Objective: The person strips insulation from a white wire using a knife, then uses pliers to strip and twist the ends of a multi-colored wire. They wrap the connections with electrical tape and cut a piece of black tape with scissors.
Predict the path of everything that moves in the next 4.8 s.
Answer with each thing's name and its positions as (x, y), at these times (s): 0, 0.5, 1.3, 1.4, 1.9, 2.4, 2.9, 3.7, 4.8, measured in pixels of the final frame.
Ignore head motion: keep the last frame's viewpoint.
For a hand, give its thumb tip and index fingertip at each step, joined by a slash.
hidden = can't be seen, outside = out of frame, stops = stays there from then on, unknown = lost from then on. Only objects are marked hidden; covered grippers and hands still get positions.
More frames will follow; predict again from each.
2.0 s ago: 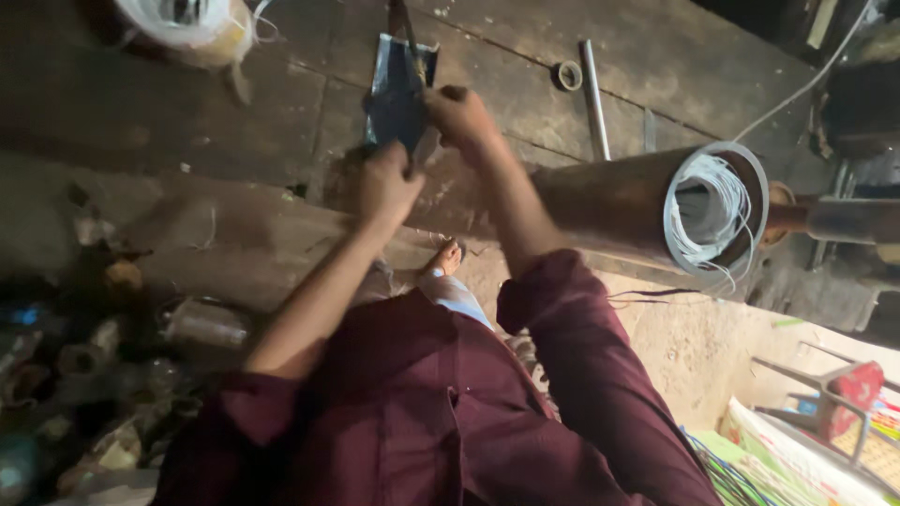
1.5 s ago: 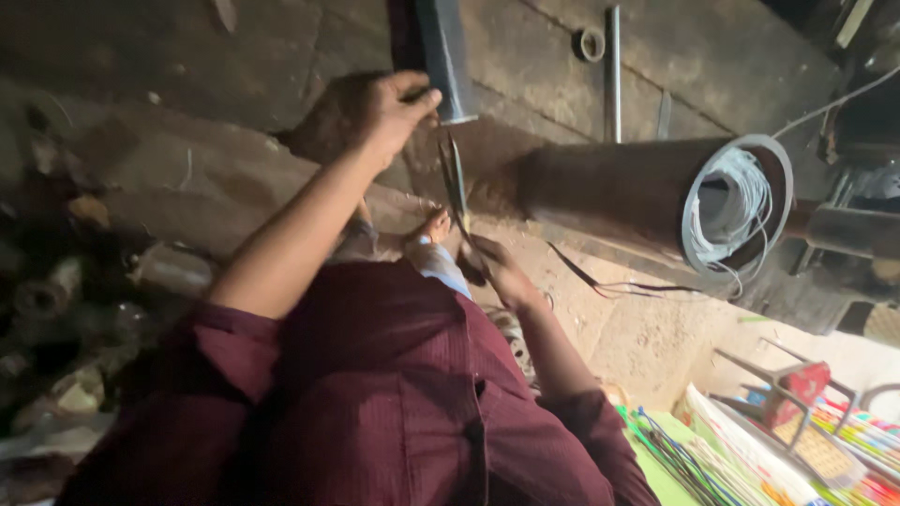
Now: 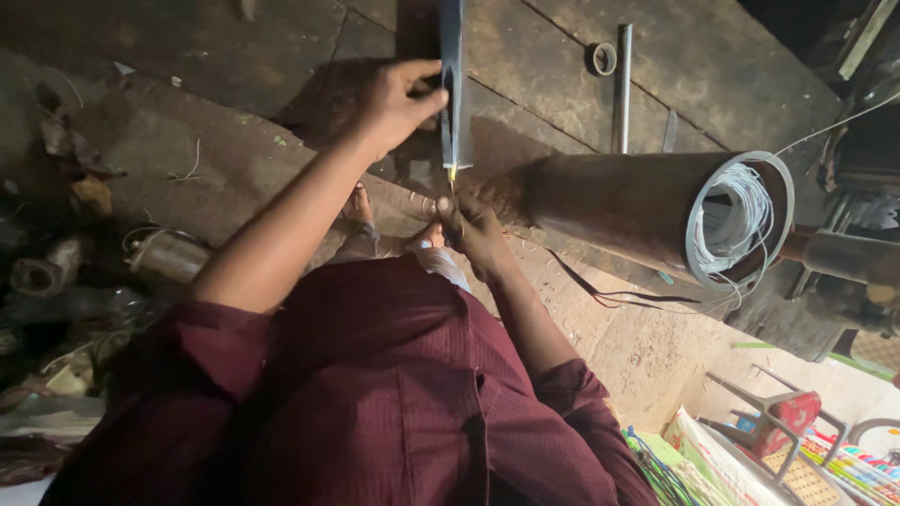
brass-handled scissors: (451, 176) (454, 164) (452, 145) (451, 136) (474, 178) (496, 167) (478, 177) (477, 141) (477, 141)
wide sheet of black rubber tape: (453, 82) (452, 94) (447, 112) (443, 119) (434, 132) stops
narrow strip of black rubber tape: hidden hidden hidden hidden (421, 21) (477, 82) (451, 104) (450, 166) (655, 431)
short offcut of black rubber tape: hidden hidden hidden hidden hidden (559, 126) (531, 137) (526, 110) (526, 110)
left hand: (453, 91)/(451, 53) (446, 90)/(447, 45) (444, 73)/(440, 35) (445, 72)/(441, 32) (438, 29)/(440, 34) (479, 90)/(474, 76) (457, 108)/(450, 92) (463, 176)/(455, 169) (663, 448)/(655, 441)
right hand: (442, 203)/(441, 223) (449, 181)/(445, 204) (441, 169)/(434, 185) (449, 154)/(436, 170) (472, 223)/(457, 217) (479, 207)/(468, 209) (466, 211)/(450, 218) (503, 201)/(506, 173) (654, 430)/(661, 422)

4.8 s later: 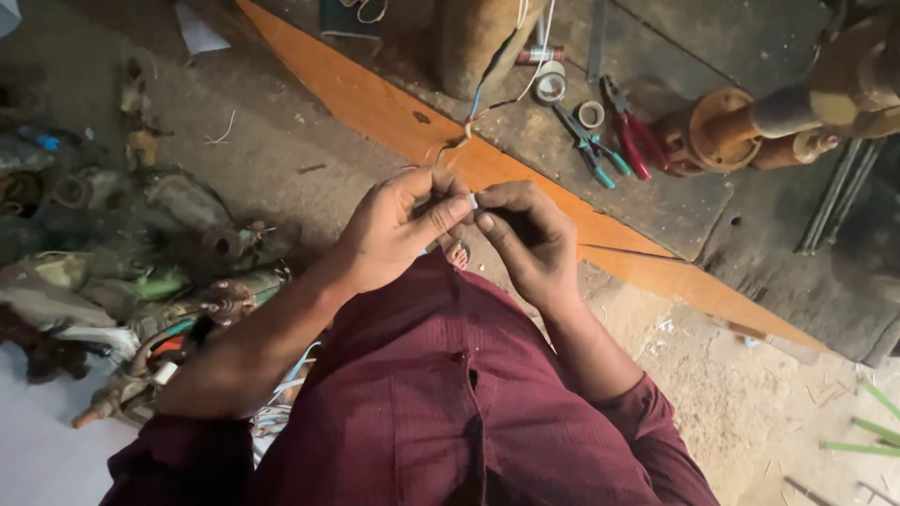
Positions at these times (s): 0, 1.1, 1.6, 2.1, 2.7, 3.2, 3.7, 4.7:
narrow strip of black rubber tape: (468, 202) (435, 169) (500, 184) (582, 180) (621, 190) (576, 168) (551, 178) (556, 179)
white wire spliced to a yellow lead: (539, 67) (539, 67) (539, 67) (539, 67) (539, 67) (539, 67) (539, 67) (580, 78)
left hand: (462, 206)/(464, 212) (372, 145)/(368, 137) (489, 187)/(488, 160) (580, 156)/(574, 150) (640, 200)/(629, 177) (568, 133)/(564, 139) (513, 148)/(505, 136) (509, 140)/(500, 132)
right hand: (482, 222)/(486, 205) (494, 193)/(491, 196) (519, 203)/(512, 199) (594, 188)/(586, 187) (623, 195)/(611, 198) (601, 192)/(591, 195) (559, 178)/(562, 162) (557, 145)/(558, 141)

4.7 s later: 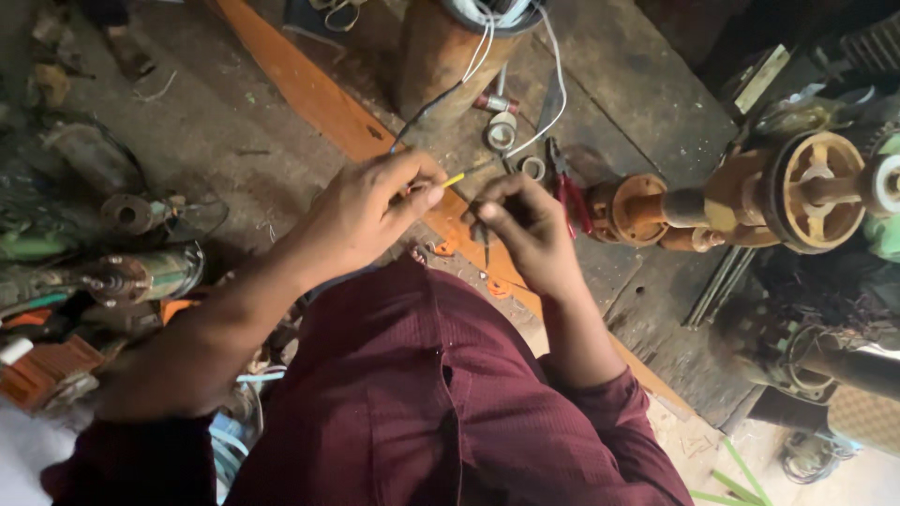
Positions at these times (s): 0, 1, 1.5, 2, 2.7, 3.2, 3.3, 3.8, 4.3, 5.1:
narrow strip of black rubber tape: (482, 233) (459, 180) (452, 137) (470, 233) (469, 182) (471, 156) (474, 157) (470, 199) (478, 184) (484, 178)
white wire spliced to a yellow lead: (513, 152) (533, 139) (537, 118) (523, 152) (530, 131) (544, 97) (543, 97) (522, 140) (530, 120) (532, 120)
left hand: (441, 191)/(435, 181) (444, 185)/(440, 174) (454, 205)/(447, 182) (459, 196)/(453, 183) (456, 196)/(452, 179) (461, 207)/(468, 170) (466, 205)/(469, 171) (444, 205)/(444, 180) (456, 201)/(452, 184) (465, 194)/(459, 181)
right hand: (487, 202)/(489, 198) (475, 183)/(481, 177) (470, 156)/(473, 147) (468, 205)/(477, 183) (487, 180)/(489, 154) (481, 151)/(473, 130) (478, 145)/(479, 119) (486, 190)/(478, 186) (484, 185)/(490, 157) (497, 181)/(496, 153)

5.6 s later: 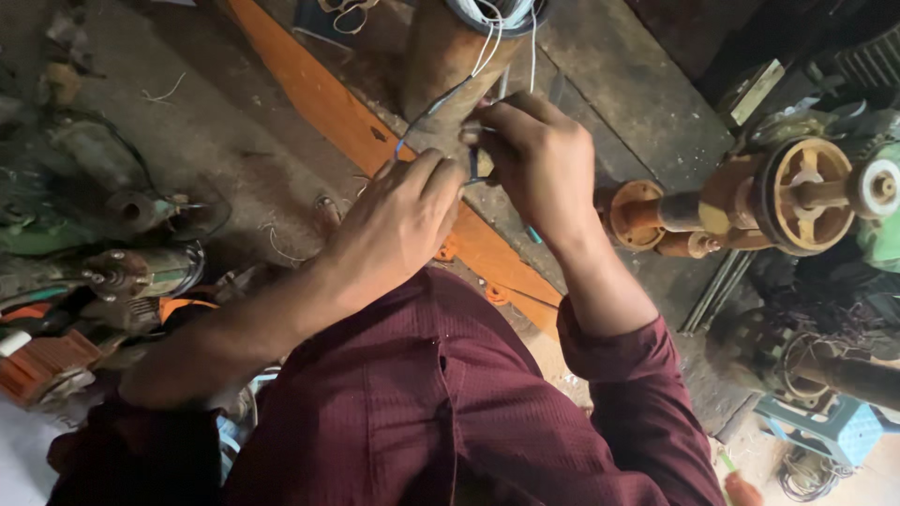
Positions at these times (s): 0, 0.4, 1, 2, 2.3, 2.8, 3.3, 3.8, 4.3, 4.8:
narrow strip of black rubber tape: (474, 157) (472, 215) (464, 148) (492, 171) (468, 208) (455, 178) (463, 158) (460, 186) stops
white wire spliced to a yellow lead: (532, 84) (527, 128) (529, 87) (530, 95) (514, 150) (509, 140) (521, 86) (506, 140) (505, 135) (502, 143)
left hand: (456, 203)/(456, 177) (461, 191)/(452, 174) (453, 195)/(455, 164) (466, 192)/(462, 171) (448, 187)/(450, 170) (447, 189)/(442, 175) (445, 201)/(444, 187) (450, 192)/(449, 169) (441, 188)/(442, 165) (441, 193)/(442, 174)
right hand: (482, 143)/(477, 119) (497, 181)/(494, 154) (456, 131)/(460, 116) (490, 149)/(491, 124) (474, 194)/(481, 210) (476, 197)/(468, 178) (477, 138)/(467, 126) (472, 190)/(471, 192) (498, 189)/(489, 164) (464, 196)/(471, 198)

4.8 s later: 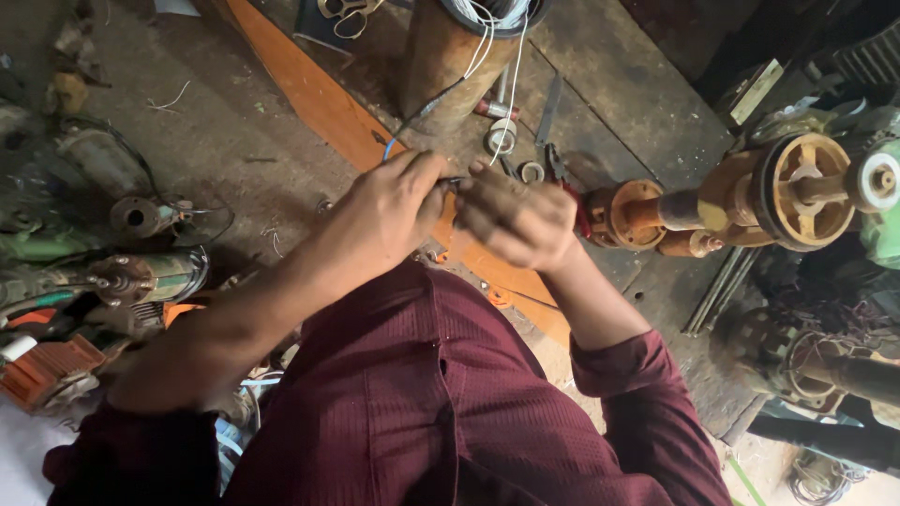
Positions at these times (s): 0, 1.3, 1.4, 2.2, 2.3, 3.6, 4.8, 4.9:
narrow strip of black rubber tape: (456, 187) (469, 219) (480, 174) (450, 190) (450, 192) (453, 193) (452, 190) (465, 210)
white wire spliced to a yellow lead: (499, 145) (496, 150) (513, 97) (499, 138) (497, 146) stops
right hand: (462, 199)/(469, 201) (465, 193)/(470, 191) (476, 158)/(476, 140) (465, 203)/(465, 185) (464, 197)/(462, 206) (456, 203)/(462, 215) (462, 209)/(467, 212) (470, 191)/(475, 186)

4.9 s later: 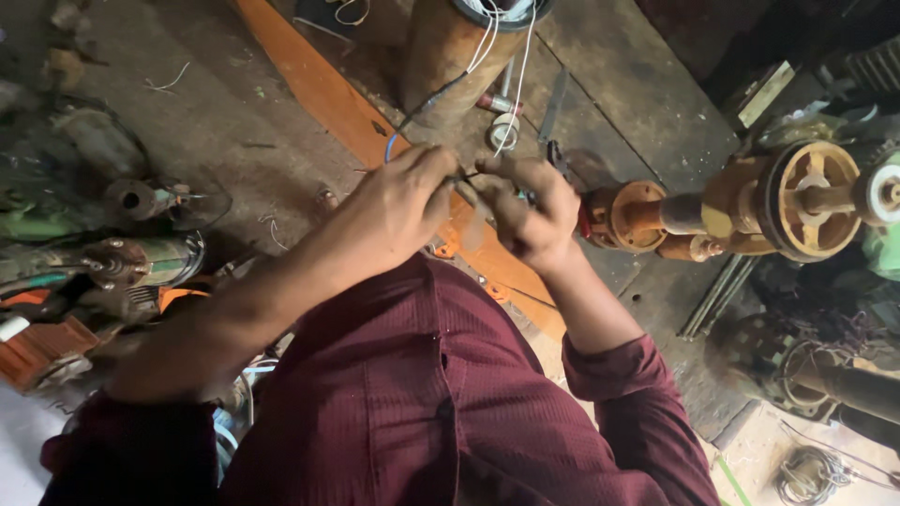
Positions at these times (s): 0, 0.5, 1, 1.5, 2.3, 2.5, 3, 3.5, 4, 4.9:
narrow strip of black rubber tape: (471, 204) (473, 149) (460, 192) (478, 197) (454, 189) (461, 191) (460, 193) (459, 176) (450, 164) (444, 171)
white wire spliced to a yellow lead: (502, 143) (527, 75) (506, 121) (506, 121) (504, 108) (509, 96) (487, 142) (482, 139) (483, 133) (493, 133)
left hand: (446, 191)/(444, 172) (459, 188)/(460, 167) (453, 186)/(451, 173) (445, 188)/(441, 178) (449, 182)/(448, 170) (450, 186)/(446, 171) (447, 180)/(446, 164) (446, 170)/(446, 157) (435, 176)/(436, 157) (432, 187)/(431, 168)
right hand: (477, 185)/(482, 180) (468, 120)/(472, 112) (476, 195)/(471, 177) (475, 157)/(482, 144) (489, 179)/(490, 141) (460, 158)/(456, 118) (495, 170)/(503, 144) (492, 219)/(494, 196) (459, 183)/(459, 167) (459, 183)/(461, 176)

